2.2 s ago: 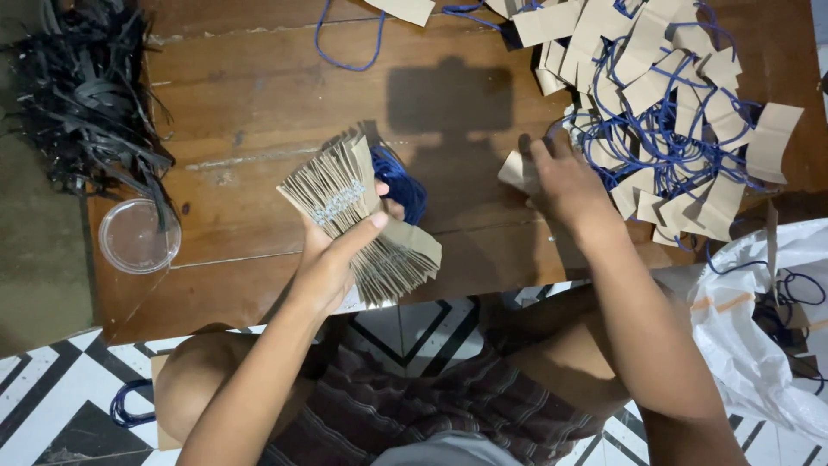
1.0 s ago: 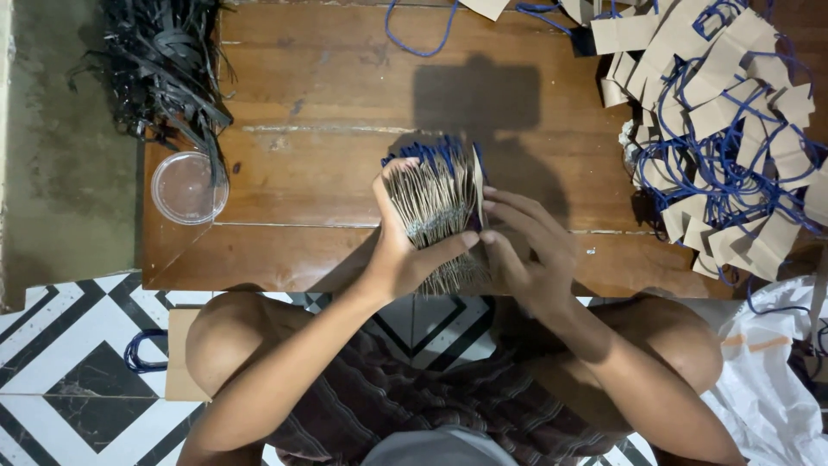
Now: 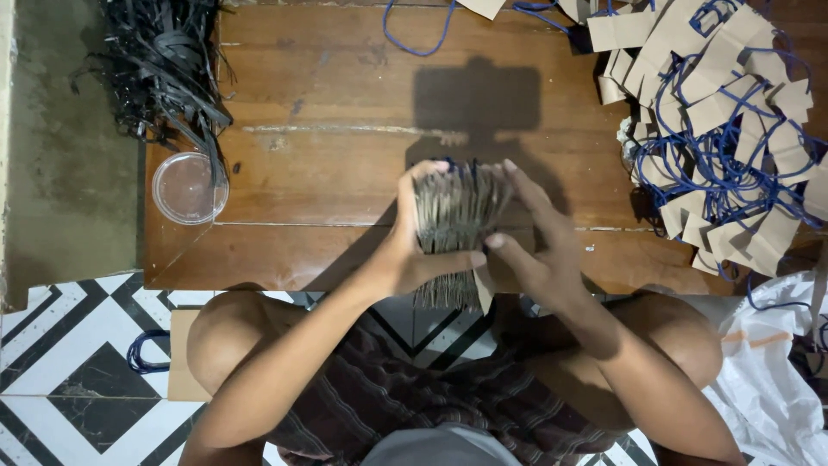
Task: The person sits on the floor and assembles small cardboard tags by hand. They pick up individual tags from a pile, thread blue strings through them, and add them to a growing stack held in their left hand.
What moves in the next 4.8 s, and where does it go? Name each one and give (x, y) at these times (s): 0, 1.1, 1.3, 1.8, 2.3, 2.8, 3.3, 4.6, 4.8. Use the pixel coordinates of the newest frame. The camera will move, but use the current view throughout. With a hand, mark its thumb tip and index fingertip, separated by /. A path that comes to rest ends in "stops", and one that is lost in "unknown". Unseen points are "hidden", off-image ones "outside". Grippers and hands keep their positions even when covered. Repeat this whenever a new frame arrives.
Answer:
stack of cardboard tags with blue strings: (453, 233) (461, 240) (461, 240) (426, 225) (435, 222) (426, 215) (401, 202) (429, 213) (428, 212)
cardboard tag with blue string: hidden hidden hidden hidden (658, 214) (560, 156) (529, 199) (469, 211) (470, 207)
left hand: (499, 259)/(451, 161) (495, 274)/(463, 181) (503, 283)/(462, 180) (445, 240)/(454, 207) (442, 238)/(453, 185) (439, 215)/(443, 186) (416, 188)/(421, 164) (488, 231)/(438, 154) (482, 230)/(425, 152)
right hand: (482, 233)/(507, 163) (487, 228)/(488, 172) (491, 227)/(488, 169) (589, 175)/(597, 143) (664, 180)/(658, 156) (642, 156)/(630, 135) (545, 175)/(551, 154) (469, 243)/(477, 200) (473, 235)/(480, 192)

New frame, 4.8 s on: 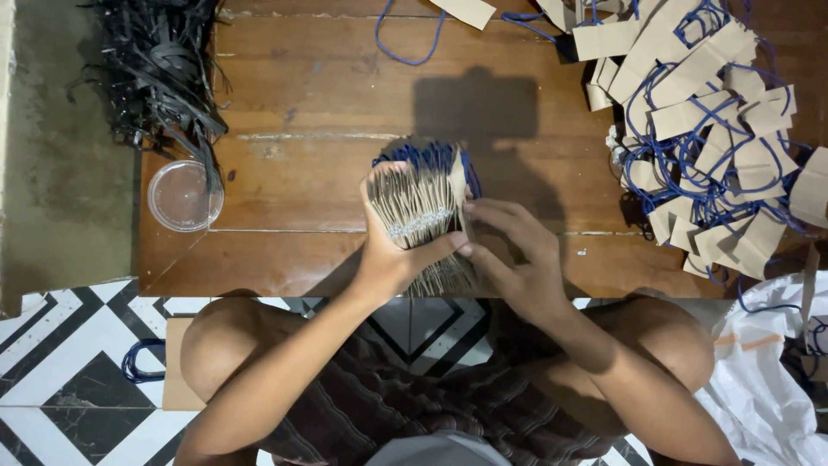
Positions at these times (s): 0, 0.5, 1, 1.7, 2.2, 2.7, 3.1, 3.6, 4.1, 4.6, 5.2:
stack of cardboard tags with blue strings: (419, 220) (419, 220) (445, 247) (463, 258) (446, 233) (388, 206) (389, 209) (389, 198) (460, 248) (467, 260) (461, 258)
left hand: (472, 237)/(416, 161) (475, 238)/(407, 158) (489, 273)/(438, 181) (496, 291)/(462, 191) (483, 270)/(422, 172) (429, 218)/(406, 175) (404, 191)/(411, 177) (411, 188)/(416, 166) (485, 295)/(455, 178) (492, 309)/(473, 193) (487, 301)/(464, 192)
right hand: (464, 242)/(470, 200) (455, 243)/(461, 204) (477, 241)/(485, 183) (471, 255)/(481, 186) (471, 255)/(502, 165) (453, 254)/(448, 217) (395, 305)/(445, 224) (438, 252)/(445, 232) (473, 274)/(505, 173) (476, 263)/(479, 206) (478, 253)/(482, 209)

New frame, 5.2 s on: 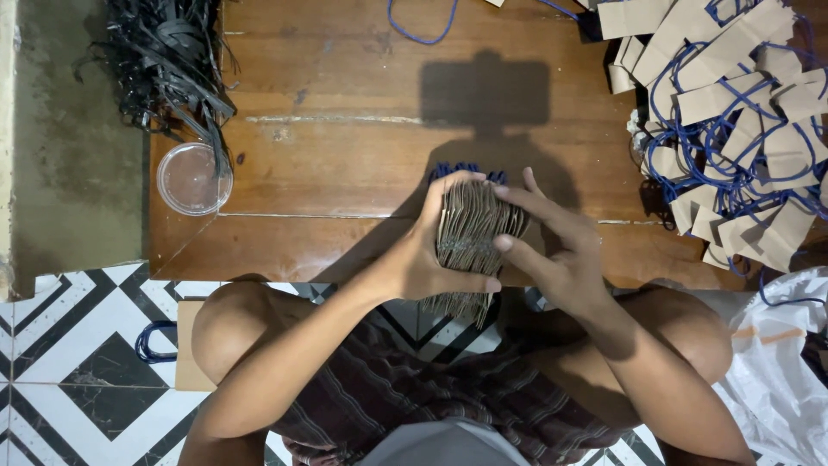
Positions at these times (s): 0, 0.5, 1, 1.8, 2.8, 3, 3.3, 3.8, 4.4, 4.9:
stack of cardboard tags with blue strings: (476, 243) (483, 248) (490, 257) (462, 232) (444, 210) (438, 209) (436, 205) (435, 204) (434, 204) (433, 212)
cardboard tag with blue string: hidden hidden hidden hidden hidden (751, 13) (635, 101) (619, 137) (619, 137) (604, 137)
left hand: (501, 288)/(480, 175) (507, 297)/(486, 180) (516, 309)/(496, 182) (487, 267)/(493, 206) (452, 223)/(453, 166) (446, 220)/(452, 175) (445, 214)/(450, 170) (446, 215)/(453, 174) (444, 216)/(451, 172) (442, 228)/(455, 175)
right hand: (494, 238)/(499, 193) (473, 256)/(482, 191) (465, 257)/(464, 213) (595, 184)/(602, 127) (781, 109)/(773, 101) (806, 107)/(813, 83) (739, 117)/(744, 76) (708, 129)/(762, 97) (806, 68)/outside (634, 131)/(633, 124)

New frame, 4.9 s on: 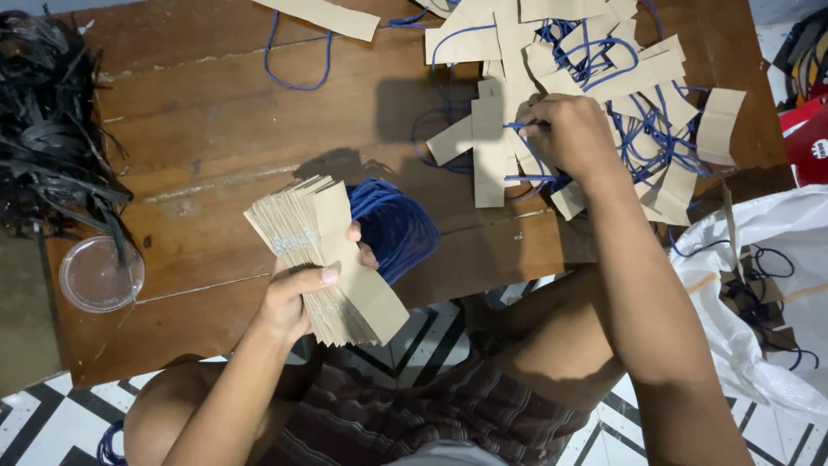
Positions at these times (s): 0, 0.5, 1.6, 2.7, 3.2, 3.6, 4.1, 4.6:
stack of cardboard tags with blue strings: (329, 261) (329, 258) (326, 259) (322, 259) (318, 266) (354, 272) (348, 280) (358, 268)
cardboard tag with blue string: (489, 145) (468, 141) (472, 142) (465, 153) (464, 141) (408, 273) (368, 282) (372, 277)
left hand: (339, 275)/(345, 219) (343, 275)/(351, 223) (345, 279)/(344, 218) (348, 279)/(347, 215) (327, 278)/(331, 218) (368, 290)/(356, 218) (392, 297)/(362, 224) (407, 294)/(322, 204)
right hand: (523, 129)/(520, 124) (508, 123)/(500, 122) (508, 126)/(511, 125) (499, 133)/(501, 125) (511, 112)/(513, 113) (432, 205)/(429, 206) (406, 214)/(398, 213) (391, 269)/(380, 191)

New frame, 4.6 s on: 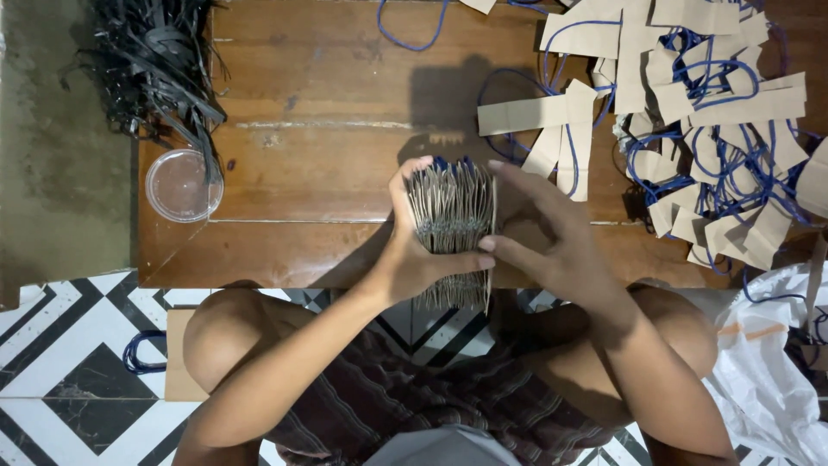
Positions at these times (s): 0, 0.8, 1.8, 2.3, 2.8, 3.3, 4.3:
stack of cardboard tags with blue strings: (450, 233) (446, 234) (455, 234) (449, 230) (415, 217) (395, 204) (448, 236)
left hand: (493, 269)/(430, 163) (487, 257)/(426, 163) (492, 264)/(440, 167) (491, 254)/(430, 162) (468, 241)/(433, 163) (419, 185)/(393, 159) (487, 271)/(438, 170)
right hand: (483, 242)/(495, 162) (490, 236)/(504, 167) (484, 230)/(492, 173) (480, 226)/(494, 155) (458, 254)/(455, 222) (412, 332)/(454, 221) (494, 260)/(531, 173)

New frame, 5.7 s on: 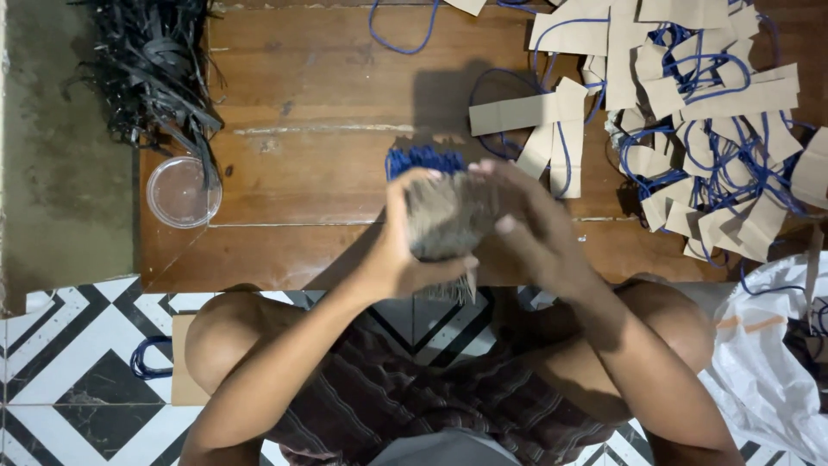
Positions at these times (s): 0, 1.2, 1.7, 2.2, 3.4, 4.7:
stack of cardboard tags with blue strings: (445, 225) (398, 211) (405, 221) (407, 211) (416, 243) (449, 271)
cardboard tag with blue string: (523, 113) (707, 137) (445, 220) (446, 205) (439, 254) (470, 290)
left hand: (483, 263)/(436, 170) (410, 209)/(441, 181) (452, 223)/(426, 159) (448, 236)/(374, 147) (456, 277)/(450, 209) (450, 313)/(475, 236)
right hand: (493, 214)/(486, 164) (651, 105)/(647, 100) (458, 201)/(451, 180) (449, 232)/(457, 165) (462, 219)/(478, 144) (479, 227)/(465, 195)

